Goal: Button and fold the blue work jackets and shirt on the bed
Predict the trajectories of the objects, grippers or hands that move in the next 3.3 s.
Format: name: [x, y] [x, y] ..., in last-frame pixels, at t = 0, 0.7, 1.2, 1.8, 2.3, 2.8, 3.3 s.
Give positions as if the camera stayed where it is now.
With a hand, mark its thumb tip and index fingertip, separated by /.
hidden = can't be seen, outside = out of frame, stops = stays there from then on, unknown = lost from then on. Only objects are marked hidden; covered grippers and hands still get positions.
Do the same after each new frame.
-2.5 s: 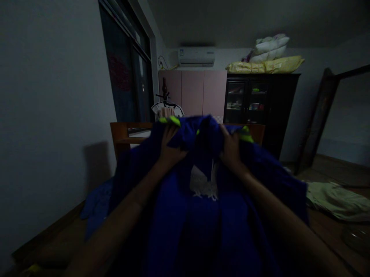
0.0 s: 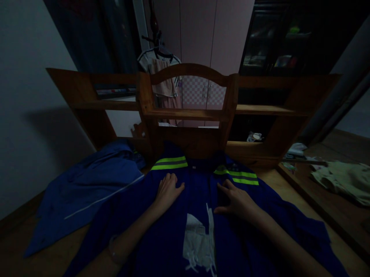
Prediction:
dark blue work jacket with neon reflective stripes: [199, 229] [199, 234] [199, 236] [197, 240] [197, 242] [198, 245] [204, 259]
left hand: [182, 182]/[177, 183] [179, 175]/[176, 176] [179, 181]/[179, 181] [140, 179]/[139, 174] [152, 196]/[141, 198] [146, 193]/[141, 198] [194, 194]/[197, 203]
right hand: [217, 212]/[217, 184] [222, 194]/[219, 188] [219, 186]/[219, 183] [222, 188]/[220, 183] [223, 190]/[220, 184] [224, 190]/[221, 183] [214, 205]/[207, 201]

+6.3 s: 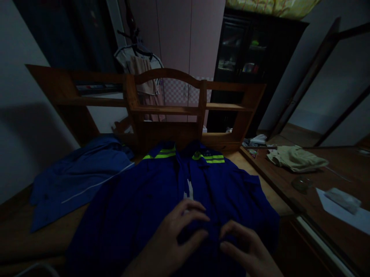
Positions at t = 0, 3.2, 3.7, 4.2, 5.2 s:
dark blue work jacket with neon reflective stripes: [185, 212] hidden hidden [182, 198] [185, 186]

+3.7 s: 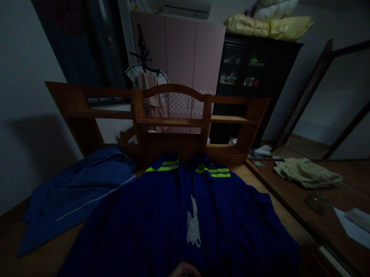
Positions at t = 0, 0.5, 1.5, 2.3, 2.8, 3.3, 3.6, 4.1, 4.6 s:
dark blue work jacket with neon reflective stripes: hidden [187, 221] [189, 204] [186, 201] [188, 200] [190, 205] [191, 210] stops

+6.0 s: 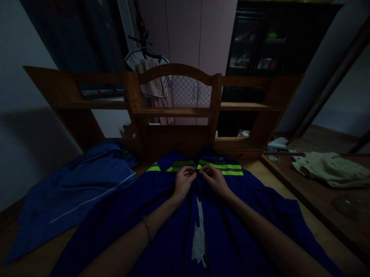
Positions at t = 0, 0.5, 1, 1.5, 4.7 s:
left hand: [197, 173]/[195, 170] [199, 172]/[196, 171] [197, 173]/[194, 170] [197, 173]/[195, 168] [17, 114]/[24, 87]

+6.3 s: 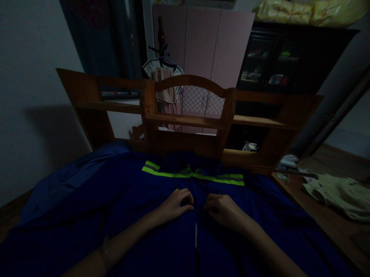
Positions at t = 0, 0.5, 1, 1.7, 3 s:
dark blue work jacket with neon reflective stripes: [194, 227] [194, 233] [192, 238] stops
right hand: [213, 211]/[203, 212] [206, 213]/[200, 211] [201, 206]/[195, 202] [200, 206]/[198, 205] [200, 205]/[200, 207]

